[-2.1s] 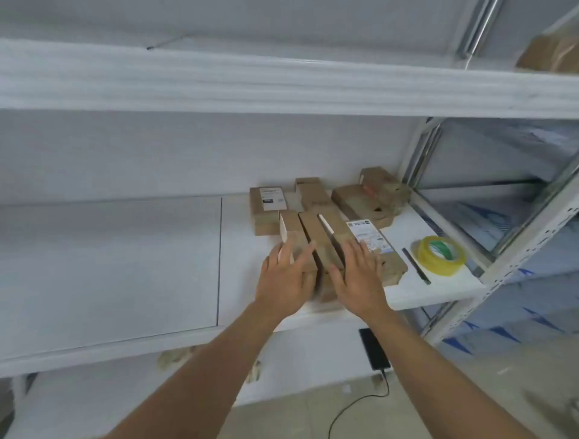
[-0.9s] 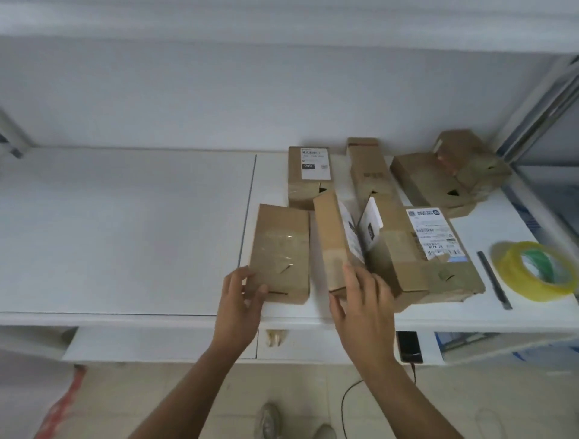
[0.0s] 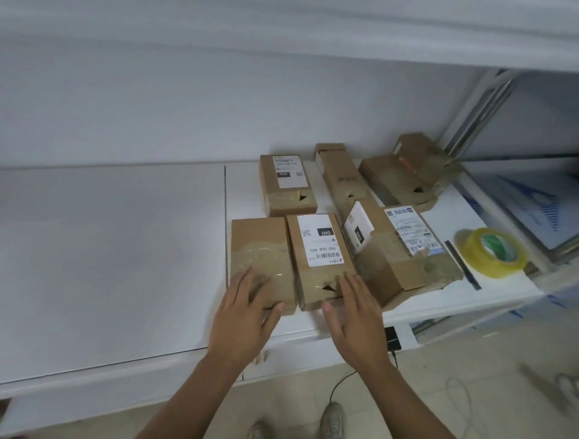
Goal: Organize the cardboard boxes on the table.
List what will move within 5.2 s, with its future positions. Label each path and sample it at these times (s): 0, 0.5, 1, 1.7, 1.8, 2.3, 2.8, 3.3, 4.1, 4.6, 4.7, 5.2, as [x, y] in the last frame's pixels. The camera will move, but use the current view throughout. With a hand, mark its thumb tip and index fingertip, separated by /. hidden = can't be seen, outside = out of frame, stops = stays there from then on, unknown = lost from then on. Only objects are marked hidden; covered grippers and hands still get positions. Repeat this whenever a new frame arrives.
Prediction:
flat cardboard box with torn top: [382, 253] [382, 253] [391, 251] [402, 253] [405, 254] [399, 260] stops
cardboard box with blue-white shipping label: [422, 244] [422, 244] [422, 244] [425, 243] [438, 241] [440, 243] [444, 243] [448, 244] [452, 249] [457, 247] stops
left hand: [276, 302]/[267, 285] [276, 305]/[253, 285] [368, 307]/[361, 279] [413, 271]/[397, 247] [404, 269]/[389, 252] [397, 293]/[392, 277] [408, 290]/[392, 273] [426, 289]/[405, 288] [455, 292]/[435, 250] [454, 290]/[444, 247] [450, 284]/[450, 249] [449, 279]/[441, 244]
right hand: [327, 300]/[341, 275] [348, 285]/[348, 275] [398, 277]/[418, 247] [438, 273]/[444, 251] [448, 269]/[454, 252] [448, 267]/[456, 253] [448, 267]/[452, 265] [445, 270]/[453, 273] [473, 248]/[471, 253] [442, 202]/[431, 196] [430, 196]/[421, 205] [431, 184]/[430, 165]

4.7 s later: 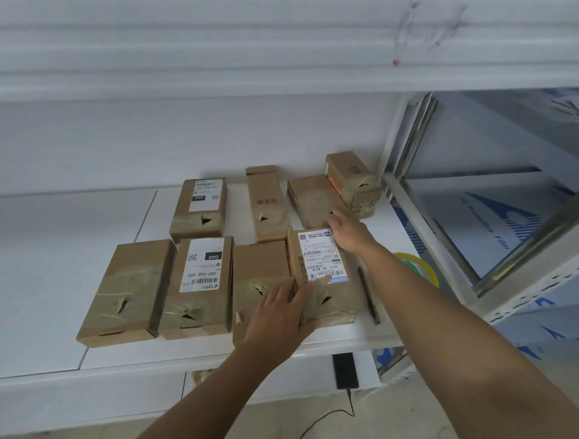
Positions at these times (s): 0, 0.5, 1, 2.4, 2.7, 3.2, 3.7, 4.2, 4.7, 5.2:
cardboard box with blue-white shipping label: [323, 274] [327, 272] [343, 261] [339, 260] [339, 263] [339, 258] stops
left hand: [320, 317]/[315, 278] [321, 312]/[318, 271] [337, 301]/[335, 262] [340, 324]/[345, 283] [309, 300]/[308, 263] [216, 258]/[206, 237] [217, 235]/[206, 213] [227, 236]/[210, 214] [243, 278]/[243, 258] [209, 323]/[184, 294]
right hand: [332, 218]/[324, 228] [346, 205]/[349, 184] [355, 214]/[364, 184] [310, 213]/[311, 210] [308, 213]/[312, 213] [253, 233]/[256, 213] [249, 237]/[260, 213] [252, 236]/[260, 214] [270, 254]/[268, 252] [258, 307]/[263, 291]

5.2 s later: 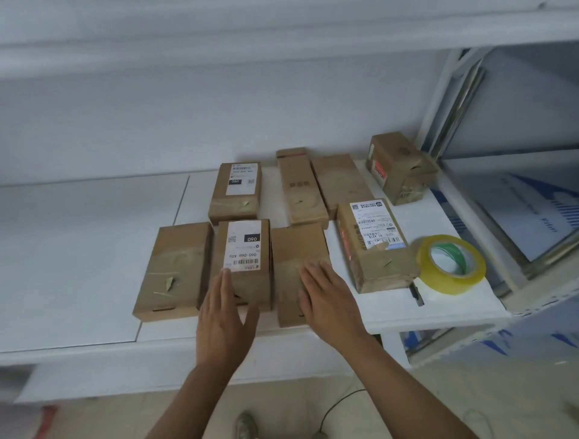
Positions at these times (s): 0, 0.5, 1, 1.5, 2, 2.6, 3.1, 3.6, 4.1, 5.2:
plain taped cardboard box: [175, 271] [175, 271] [175, 271] [175, 271] [172, 267] [177, 268] [215, 264] [215, 269] stops
flat cardboard box with torn top: [299, 264] [299, 264] [299, 264] [299, 264] [299, 264] [295, 265] [332, 261] [339, 268] stops
yellow tape roll: [450, 262] [450, 262] [450, 262] [450, 262] [450, 262] [450, 262] [450, 262] [456, 260] [469, 252] [464, 264]
slim metal utility knife: [416, 293] [416, 293] [416, 293] [416, 293] [416, 293] [416, 293] [416, 293] [416, 293] [427, 289] [385, 256]
left hand: [254, 301]/[229, 273] [236, 313]/[236, 289] [249, 318]/[241, 285] [253, 322]/[246, 289] [176, 313]/[164, 283] [176, 320]/[184, 288] [220, 316]/[220, 285] [365, 316]/[372, 298] [439, 306]/[430, 290] [349, 318]/[324, 292]
right hand: [301, 286]/[303, 272] [302, 288]/[307, 268] [381, 280]/[392, 263] [373, 280]/[388, 263] [189, 313]/[202, 288] [258, 291]/[291, 267] [315, 283]/[340, 261] [433, 286]/[445, 271] [459, 267]/[466, 262] [379, 269]/[390, 290]

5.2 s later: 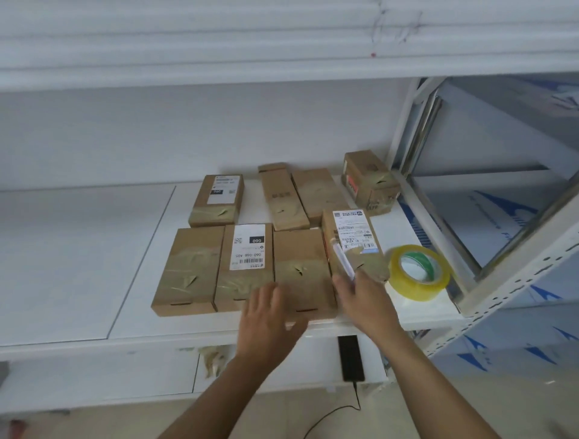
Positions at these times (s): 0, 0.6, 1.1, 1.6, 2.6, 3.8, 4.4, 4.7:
plain taped cardboard box: [190, 270] [190, 270] [190, 270] [190, 270] [190, 270] [244, 272] [229, 271] [229, 271]
cardboard box with 060 barcode label: [246, 264] [244, 271] [260, 286] [281, 193] [354, 180] stops
flat cardboard box with torn top: [304, 272] [299, 270] [326, 194] [336, 196] [325, 205] stops
slim metal utility knife: [343, 260] [353, 271] [389, 198] [415, 199] [336, 209] [276, 254] [424, 249] [413, 253]
left hand: [308, 316]/[287, 293] [258, 325]/[242, 281] [262, 337]/[260, 298] [291, 230]/[277, 199] [249, 226]/[232, 208] [226, 280]/[222, 287] [324, 276]/[319, 263] [311, 280]/[304, 264]
right hand: [337, 271]/[347, 291] [317, 290]/[333, 296] [347, 205]/[360, 212] [384, 206]/[390, 209] [333, 222]/[337, 232] [260, 273]/[273, 276] [419, 282]/[420, 272] [413, 286]/[421, 277]

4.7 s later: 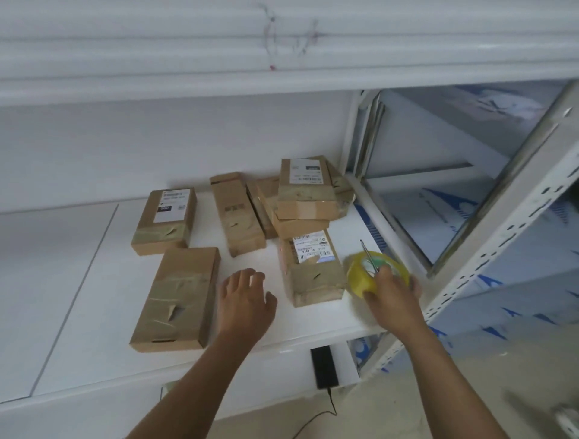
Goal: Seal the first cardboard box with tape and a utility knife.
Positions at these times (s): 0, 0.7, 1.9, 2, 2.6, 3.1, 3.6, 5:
plain taped cardboard box: [177, 298] [81, 322] [37, 329] [37, 329] [37, 329] [37, 329] [37, 329] [56, 329]
yellow tape roll: [376, 274] [203, 291] [137, 319] [136, 320] [139, 314] [152, 302] [159, 306] [181, 304]
slim metal utility knife: [369, 257] [248, 255] [172, 285] [170, 281] [161, 274] [183, 287] [179, 284] [103, 296]
left hand: [269, 296]/[262, 280] [120, 325]/[128, 289] [137, 296]/[142, 297] [129, 292]/[138, 297] [121, 293]/[121, 301] [138, 298]/[142, 300] [132, 291]/[141, 304] [68, 359]/[76, 345]
right hand: [370, 291]/[377, 282] [220, 285]/[242, 276] [140, 322]/[167, 310] [143, 320]/[167, 306] [135, 312]/[159, 302] [151, 321]/[169, 315] [155, 326]/[176, 312] [92, 332]/[106, 324]

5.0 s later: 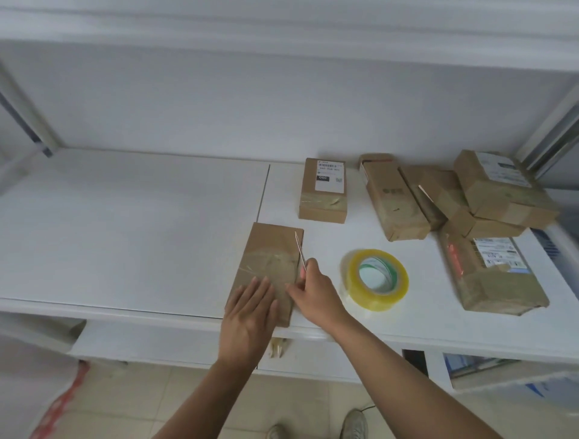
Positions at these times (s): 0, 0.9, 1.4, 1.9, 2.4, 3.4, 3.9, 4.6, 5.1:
yellow tape roll: [376, 279] [378, 279] [383, 277] [411, 272] [421, 264] [429, 248] stops
slim metal utility knife: [300, 252] [404, 231] [400, 243] [422, 249] [427, 241] [406, 223] [359, 184] [353, 195] [355, 205]
left hand: [272, 299]/[270, 288] [356, 305]/[343, 272] [338, 280]/[342, 277] [322, 262]/[329, 262] [334, 254]/[333, 250] [332, 262]/[340, 234] [319, 248]/[320, 235] [319, 254]/[320, 247] [320, 252]/[324, 245]
right hand: [289, 281]/[303, 278] [383, 263]/[399, 257] [394, 274]/[404, 269] [411, 267]/[418, 262] [409, 275]/[422, 260] [400, 228]/[401, 237] [364, 206]/[356, 200] [364, 217]/[360, 231] [372, 214]/[378, 236]

